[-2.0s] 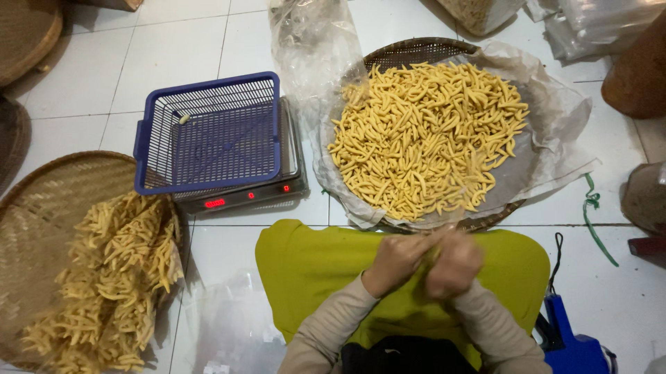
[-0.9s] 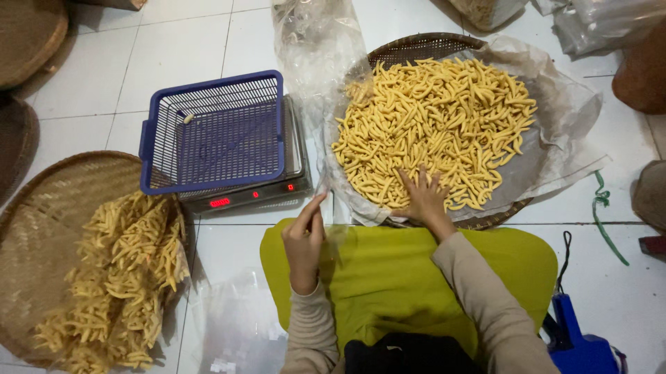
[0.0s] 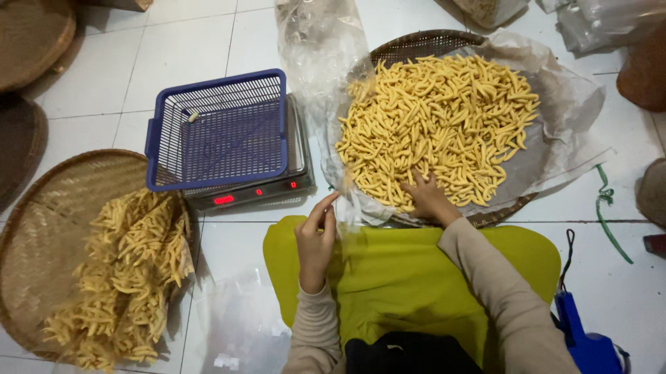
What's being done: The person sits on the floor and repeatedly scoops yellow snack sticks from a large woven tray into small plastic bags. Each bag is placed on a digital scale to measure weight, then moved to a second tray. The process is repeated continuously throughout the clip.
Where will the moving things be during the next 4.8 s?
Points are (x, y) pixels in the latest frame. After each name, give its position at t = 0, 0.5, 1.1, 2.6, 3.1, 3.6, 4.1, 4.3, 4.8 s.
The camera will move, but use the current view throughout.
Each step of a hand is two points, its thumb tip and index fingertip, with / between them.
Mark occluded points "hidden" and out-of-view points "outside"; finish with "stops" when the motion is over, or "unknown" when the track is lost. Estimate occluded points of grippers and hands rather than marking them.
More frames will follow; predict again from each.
small clear plastic snack bag: (349, 216) (371, 208) (454, 175) (445, 172) (468, 178) (459, 165) (437, 149) (437, 154) (441, 176)
left hand: (330, 210)/(335, 193) (357, 198)/(362, 183) (451, 154)/(455, 149) (431, 167)/(436, 143) (457, 174)/(462, 155) (444, 158)/(448, 135) (426, 134)/(421, 118) (424, 137)/(423, 131) (431, 159)/(435, 149)
right hand: (412, 217)/(400, 184) (423, 221)/(405, 197) (497, 149)/(508, 132) (447, 171)/(458, 149) (477, 144)/(496, 120) (492, 142)/(511, 121) (435, 154)/(436, 146) (439, 150)/(437, 150) (465, 152)/(476, 130)

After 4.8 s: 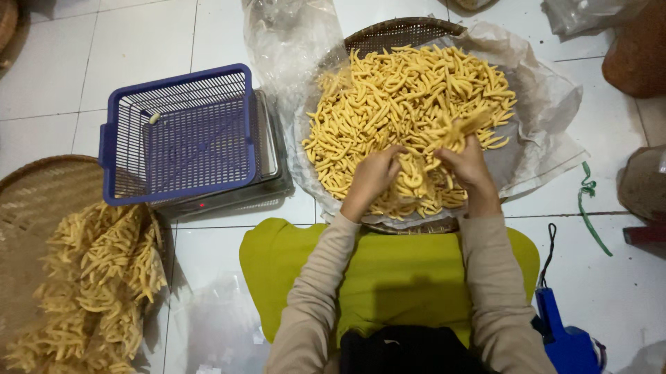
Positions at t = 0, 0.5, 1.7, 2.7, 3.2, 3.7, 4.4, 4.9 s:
small clear plastic snack bag: (412, 179) (417, 173) (406, 160) (407, 156) (410, 166) (412, 179) (193, 118) (222, 167)
left hand: (401, 160)/(405, 150) (417, 178)/(414, 153) (385, 146)/(379, 114) (395, 167)/(391, 158) (398, 175)/(395, 169) (397, 196)/(394, 187) (144, 140)/(140, 136) (231, 183)/(226, 181)
right hand: (438, 150)/(450, 126) (421, 182)/(424, 150) (434, 159)/(436, 150) (461, 174)/(462, 167) (455, 181)/(456, 174) (438, 195)/(440, 185) (431, 199)/(430, 190) (428, 202)/(432, 195)

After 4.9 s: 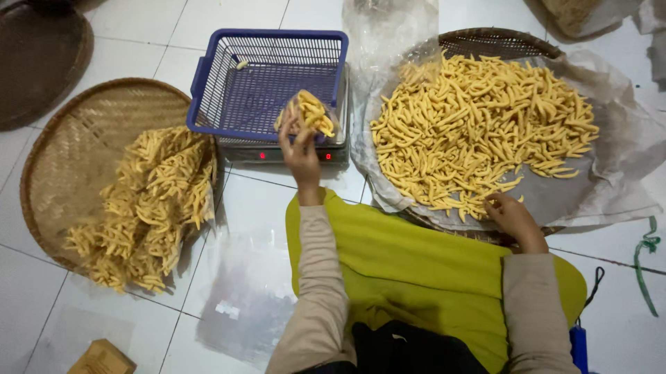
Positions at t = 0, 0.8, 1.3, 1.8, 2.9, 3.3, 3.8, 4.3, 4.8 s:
small clear plastic snack bag: (308, 116) (304, 120) (297, 106) (133, 78) (93, 218) stops
left hand: (313, 134)/(311, 130) (306, 166)/(300, 159) (310, 136)/(306, 127) (15, 64)/(22, 71) (144, 223)/(138, 221) (268, 214)/(256, 205) (233, 220)/(233, 218) (273, 239)/(262, 218) (271, 276)/(253, 243)
right hand: (486, 205)/(490, 200) (479, 195)/(482, 190) (469, 198)/(472, 189) (465, 200)/(469, 190) (465, 202)/(468, 191) (464, 200)/(467, 188) (460, 196)/(464, 187) (459, 203)/(461, 191) (460, 203)/(464, 193)

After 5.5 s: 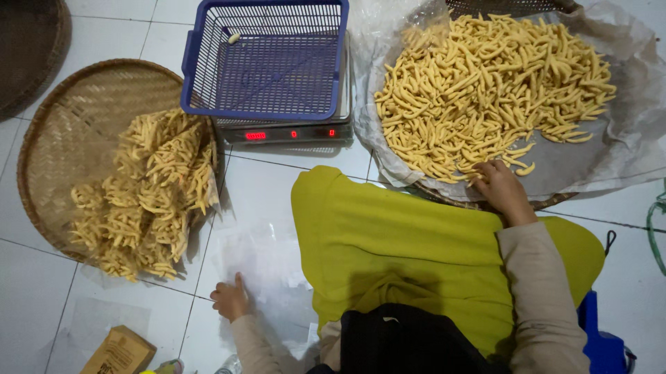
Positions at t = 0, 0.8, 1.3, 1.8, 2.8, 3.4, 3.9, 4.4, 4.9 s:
stack of empty clear plastic bags: (268, 280) (271, 291) (277, 296) (369, 249) (384, 247) stops
small clear plastic snack bag: hidden hidden hidden hidden (395, 212) (425, 188) (475, 170) (494, 222) (495, 237)
left hand: (239, 268)/(218, 283) (260, 284)/(256, 273) (228, 285)/(238, 282) (395, 213)/(404, 181) (398, 221)/(396, 217) (418, 165)/(426, 152) (470, 145)/(483, 128) (507, 192)/(520, 193) (522, 208)/(519, 218)
right hand: (474, 181)/(477, 168) (475, 179)/(477, 168) (477, 179)/(480, 166) (477, 179)/(481, 165) (458, 180)/(456, 169) (455, 163)/(452, 160) (490, 135)/(490, 131) (602, 164)/(622, 146) (566, 222)/(595, 164)

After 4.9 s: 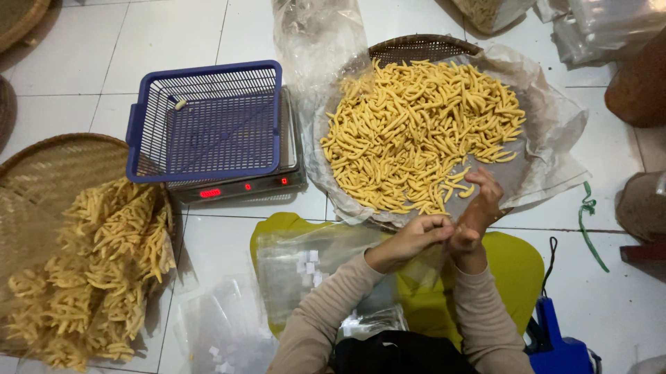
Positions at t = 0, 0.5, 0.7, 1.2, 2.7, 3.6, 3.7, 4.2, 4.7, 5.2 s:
small clear plastic snack bag: (429, 260) (426, 257) (428, 256) (428, 234) (455, 219) (372, 186) (373, 188) (327, 192) (344, 184) (377, 188)
left hand: (450, 229)/(451, 238) (451, 229)/(451, 239) (454, 240)/(454, 226) (425, 220)/(433, 211) (446, 228)/(446, 226) (394, 209)/(400, 202) (375, 193)/(382, 186) (305, 178)/(311, 166) (329, 173)/(334, 159) (356, 182)/(366, 168)
right hand: (477, 237)/(486, 184) (483, 235)/(480, 187) (488, 226)/(483, 187) (462, 200)/(454, 196) (509, 202)/(500, 191) (379, 228)/(378, 213) (391, 220)/(390, 209) (357, 201)/(365, 158) (370, 204)/(372, 164) (384, 208)/(380, 177)

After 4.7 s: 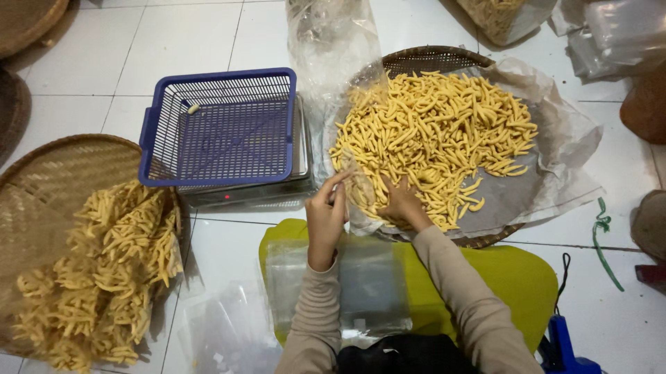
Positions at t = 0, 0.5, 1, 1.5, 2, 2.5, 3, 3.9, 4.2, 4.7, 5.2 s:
small clear plastic snack bag: (358, 197) (393, 203) (448, 187) (440, 160) (401, 162) (406, 167) (446, 175) (430, 168) (428, 164) (457, 160) (449, 151)
left hand: (344, 185)/(349, 171) (372, 196)/(382, 182) (439, 165)/(446, 160) (423, 152)/(429, 130) (383, 147)/(393, 145) (394, 152)/(392, 143) (438, 157)/(428, 154) (412, 147)/(407, 144) (410, 139)/(403, 142) (447, 130)/(438, 129) (443, 121)/(440, 115)
right hand: (380, 215)/(383, 174) (394, 220)/(391, 187) (465, 171)/(484, 131) (473, 134)/(479, 109) (401, 178)/(399, 162) (429, 177)/(434, 152) (457, 164)/(465, 138) (431, 213)/(433, 191) (440, 194)/(440, 171) (486, 111)/(516, 80) (459, 137)/(465, 113)

